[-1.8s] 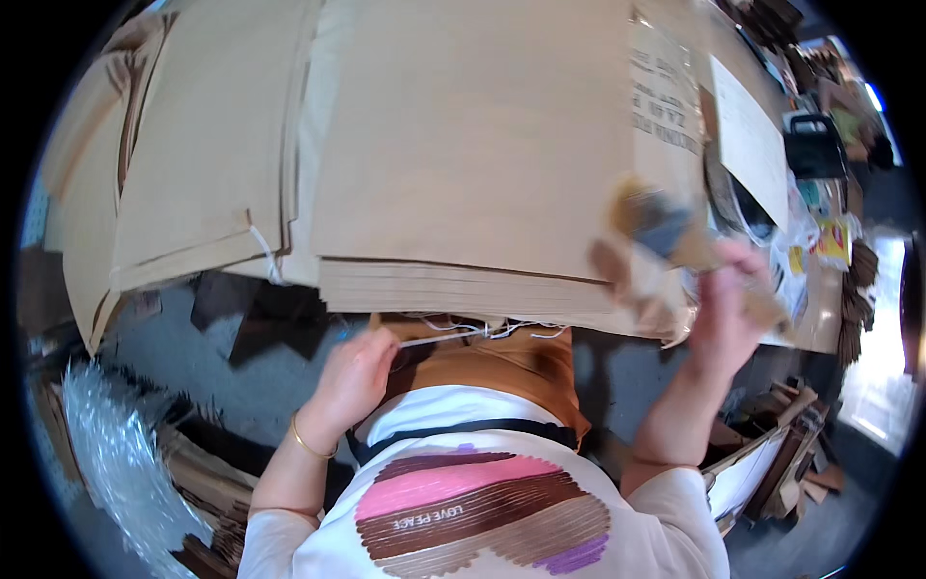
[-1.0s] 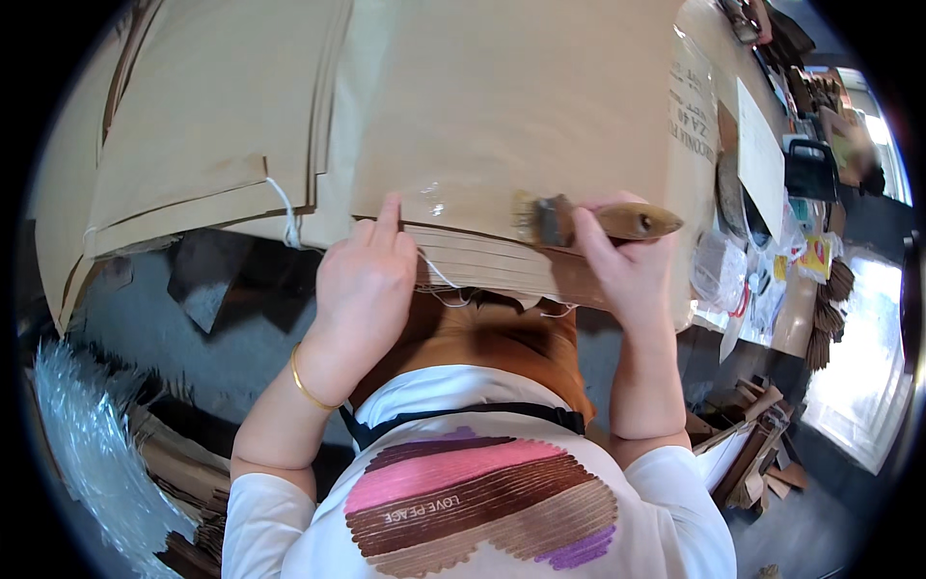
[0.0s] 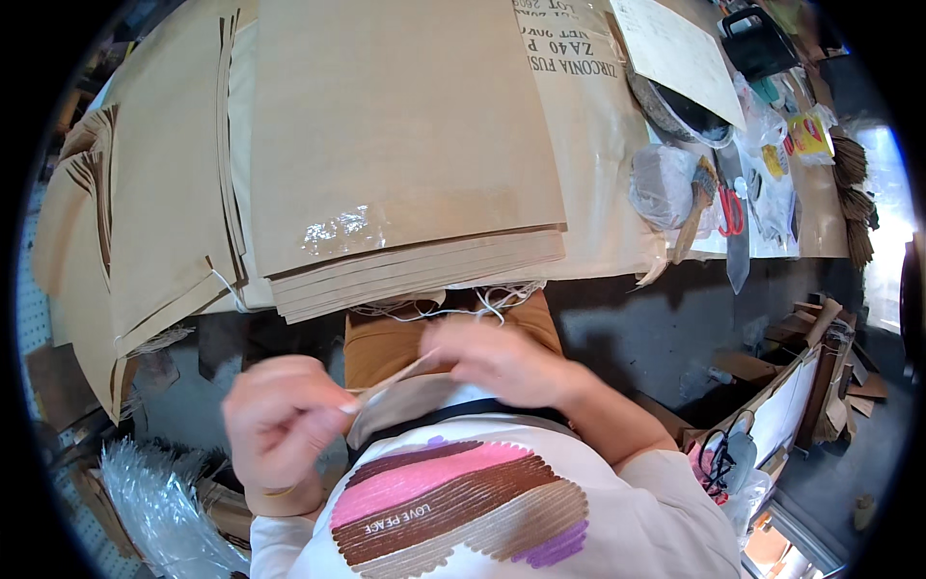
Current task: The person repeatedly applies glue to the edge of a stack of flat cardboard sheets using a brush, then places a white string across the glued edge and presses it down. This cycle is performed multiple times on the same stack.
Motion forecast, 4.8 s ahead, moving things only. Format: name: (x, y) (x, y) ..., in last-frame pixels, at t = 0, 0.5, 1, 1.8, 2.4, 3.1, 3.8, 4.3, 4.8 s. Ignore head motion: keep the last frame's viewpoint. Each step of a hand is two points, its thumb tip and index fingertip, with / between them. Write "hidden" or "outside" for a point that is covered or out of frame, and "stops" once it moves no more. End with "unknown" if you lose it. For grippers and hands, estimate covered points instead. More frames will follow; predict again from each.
wooden-handled glue brush: (697, 207) (697, 207) (697, 207) (697, 207) (697, 207) (697, 207) (697, 207) (691, 193) (693, 240)
brown kraft paper sheet: (401, 113) (401, 113) (391, 117) (381, 121) (379, 96) (356, 57) (145, 180) (141, 234) (141, 234)
white string: (391, 381) (417, 212) (415, 216) (477, 201) (523, 191) (577, 191) (248, 237) (220, 280) (220, 280)
left hand: (330, 405)/(325, 395) (283, 243)/(283, 241) (289, 252)/(290, 234) (320, 231)/(301, 204) (308, 243)/(265, 216) (270, 238)/(239, 230) (112, 327)/(119, 338) (297, 345)/(293, 349) (400, 331)/(406, 327)
right hand: (477, 354)/(464, 345) (545, 201)/(546, 198) (539, 215)/(556, 202) (484, 188)/(493, 152) (529, 194)/(550, 168) (589, 197)/(584, 160) (239, 235)/(241, 223) (697, 217)/(688, 184) (697, 226)/(701, 233)

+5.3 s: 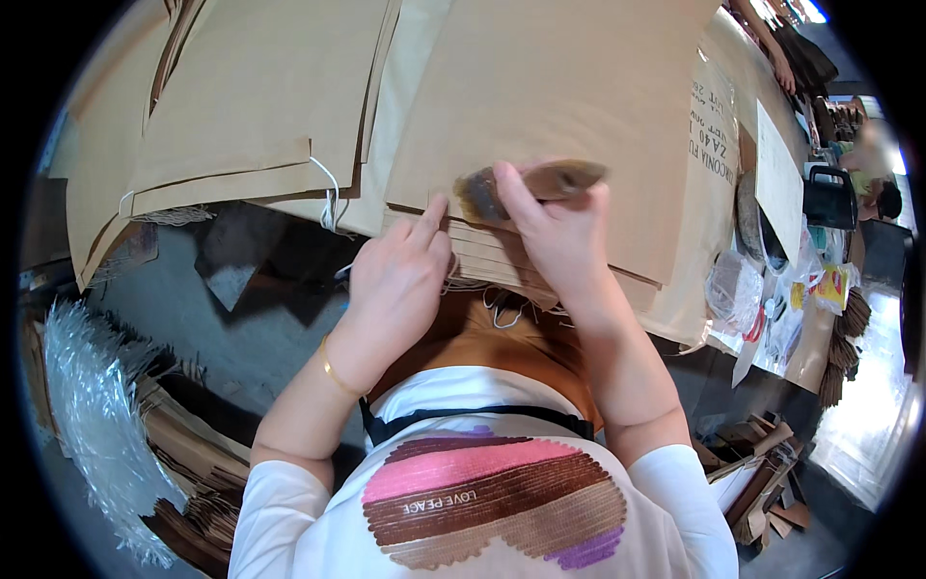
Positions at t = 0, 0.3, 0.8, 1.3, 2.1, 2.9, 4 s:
wooden-handled glue brush: (528, 187) (650, 239) (668, 245) (780, 291) (753, 317) stops
white string: (454, 266) (455, 261) (439, 255) (437, 257) (583, 260) (561, 221) hidden
left hand: (422, 265)/(429, 254) (430, 256)/(431, 247) (428, 241)/(419, 245) (431, 243)/(420, 249) (387, 210)/(390, 207) (421, 180)/(437, 161) (438, 171)/(425, 162)
right hand: (519, 172)/(523, 186) (641, 220)/(647, 240) (657, 215)/(647, 235) (780, 288)/(778, 281) (693, 319)/(691, 305) (645, 267)/(666, 271) (645, 234)/(653, 217)

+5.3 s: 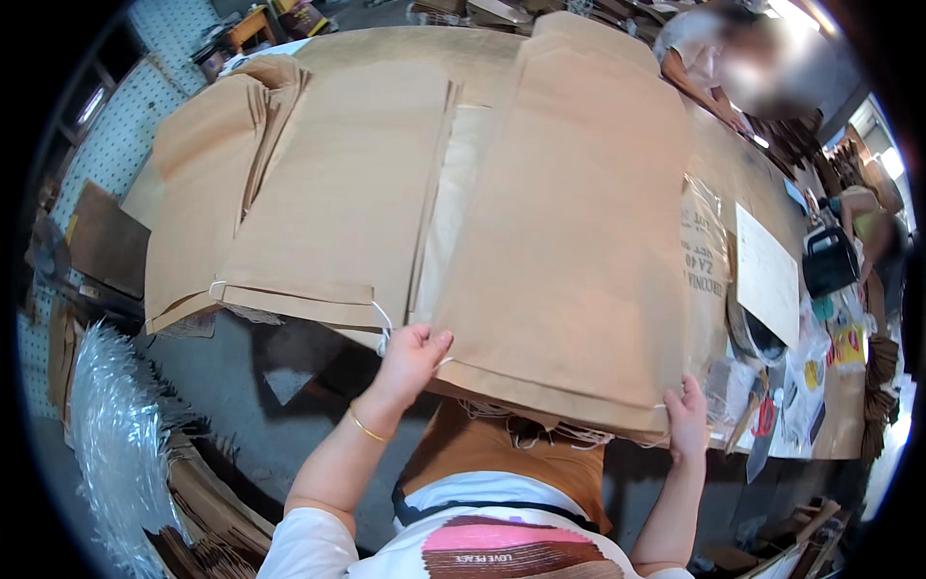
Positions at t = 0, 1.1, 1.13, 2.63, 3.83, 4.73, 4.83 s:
wooden-handled glue brush: (750, 405) (750, 405) (750, 405) (813, 323) (568, 350) (740, 414) (740, 414)
brown kraft paper sheet: (572, 217) (409, 199) stops
white string: (446, 360) (474, 379) stops
white string: hidden hidden hidden (507, 431) (481, 394) (535, 444) (551, 465)
left hand: (444, 328)/(439, 337) outside outside (474, 442)/(472, 445) (454, 381)/(452, 372) (462, 454)/(458, 457) (476, 471)/(469, 474)
right hand: (666, 392)/(669, 369) (643, 415)/(640, 405) (657, 415)/(654, 404) (803, 318)/(802, 337) (558, 346)/(561, 346) (720, 428)/(723, 409) (605, 455)/(603, 440)

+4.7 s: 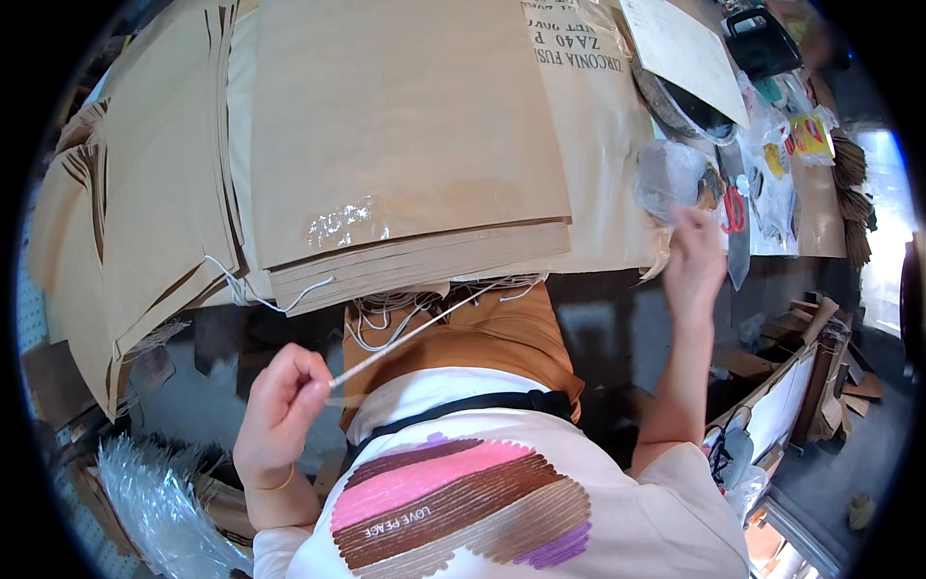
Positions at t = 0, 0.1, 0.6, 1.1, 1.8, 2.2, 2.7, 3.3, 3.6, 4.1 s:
brown kraft paper sheet: (401, 109) (401, 109) (401, 109) (400, 100) (393, 110) (396, 112) (398, 94) (390, 43) (376, 38) (254, 95)
white string: (412, 333) (427, 362) (422, 200) (421, 206) (413, 209) (480, 198) (556, 190) (555, 180) (557, 176) (388, 199)
left hand: (326, 385)/(322, 390) (325, 410)/(321, 415) (257, 237)/(258, 240) (283, 253)/(281, 243) (326, 281)/(314, 231) (298, 221)/(286, 218) (332, 248)/(274, 204) (326, 236)/(281, 199) (321, 232)/(275, 198) (162, 308)/(173, 310)
right hand: (678, 233)/(673, 207) (525, 309)/(512, 291) (573, 191)/(570, 188) (552, 209)/(580, 198) (533, 196)/(537, 194) (528, 175)/(531, 155) (536, 196)/(575, 162) (559, 184)/(573, 163) (569, 181)/(572, 156) (420, 186)/(406, 154)

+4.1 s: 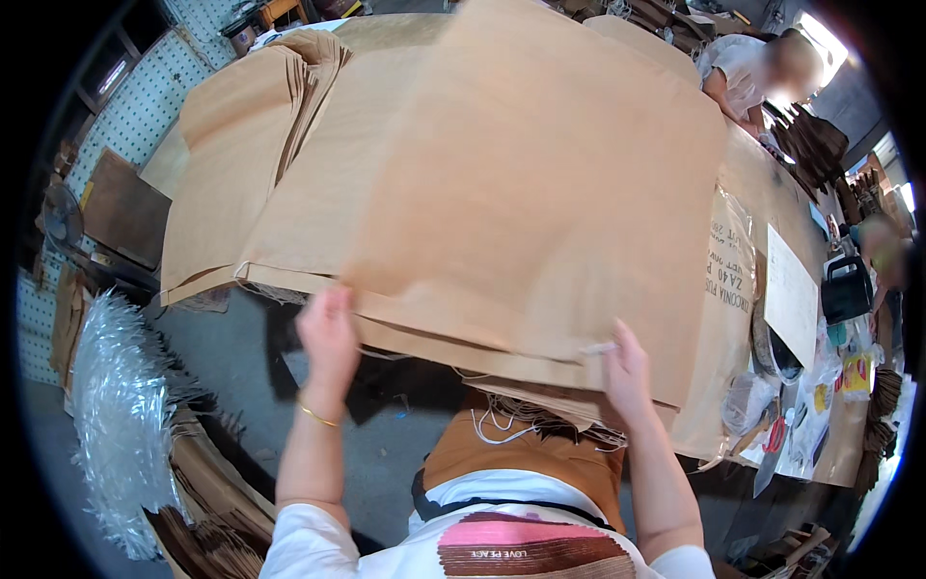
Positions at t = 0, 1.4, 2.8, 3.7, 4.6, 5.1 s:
wooden-handled glue brush: (758, 423) (747, 442) (680, 375) (760, 420) stops
brown kraft paper sheet: (535, 195) (385, 177) stops
brown kraft paper sheet: (668, 376) (668, 376) (668, 376) (668, 376) (628, 286) (624, 289)
white string: (598, 347) (427, 305) stops
white string: hidden (517, 427) (510, 389) (522, 466) (590, 353) (599, 358)
left hand: (346, 288)/(348, 295) (506, 416)/(495, 411) (493, 373)/(500, 364) (472, 437)/(459, 435) (478, 307)/(473, 303) (510, 343)/(534, 326)
right hand: (607, 345)/(607, 316) (753, 434)/(759, 434) (678, 362)/(684, 376) (585, 488)/(576, 480) (679, 393)/(691, 393) (675, 382)/(686, 382)

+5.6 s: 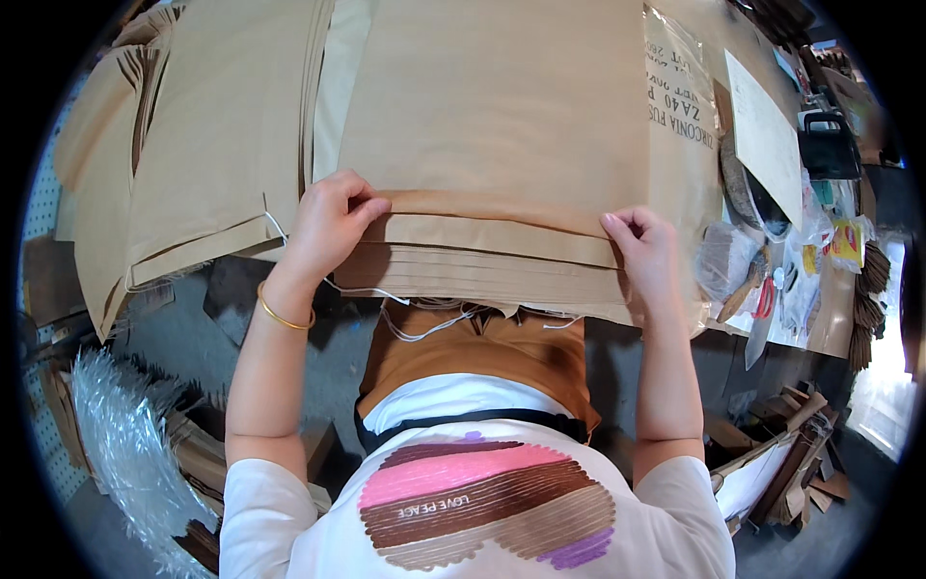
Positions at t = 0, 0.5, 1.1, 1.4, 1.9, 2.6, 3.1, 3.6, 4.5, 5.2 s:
wooden-handled glue brush: (745, 287) (745, 287) (745, 287) (745, 287) (745, 287) (756, 280) (784, 220) (800, 215) (435, 221) (666, 235)
brown kraft paper sheet: (495, 109) (497, 121) (501, 86) (497, 69) (208, 109) (226, 99) stops
white string: (579, 234) (637, 248) (640, 235) (643, 264) (302, 177) (284, 202) (270, 224) stops
white string: hidden hidden hidden hidden hidden (459, 317) (461, 318) (476, 329) (407, 283) (401, 278)
left hand: (379, 204)/(368, 199) (443, 248)/(395, 170) (365, 203)/(338, 164) (363, 227)/(360, 248) (117, 244)/(122, 248) (436, 329)/(432, 322) (415, 333)/(413, 334) (404, 355)/(405, 349) (375, 282)/(375, 272) (370, 275)/(371, 270)
right hand: (606, 222)/(609, 226) (522, 246)/(567, 191) (647, 243)/(655, 220) (648, 261)/(652, 240) (305, 180)/(309, 163) (742, 315)/(742, 283) (788, 210)/(785, 222) (812, 200)/(810, 217) (428, 222)/(435, 211) (676, 219)/(668, 222)

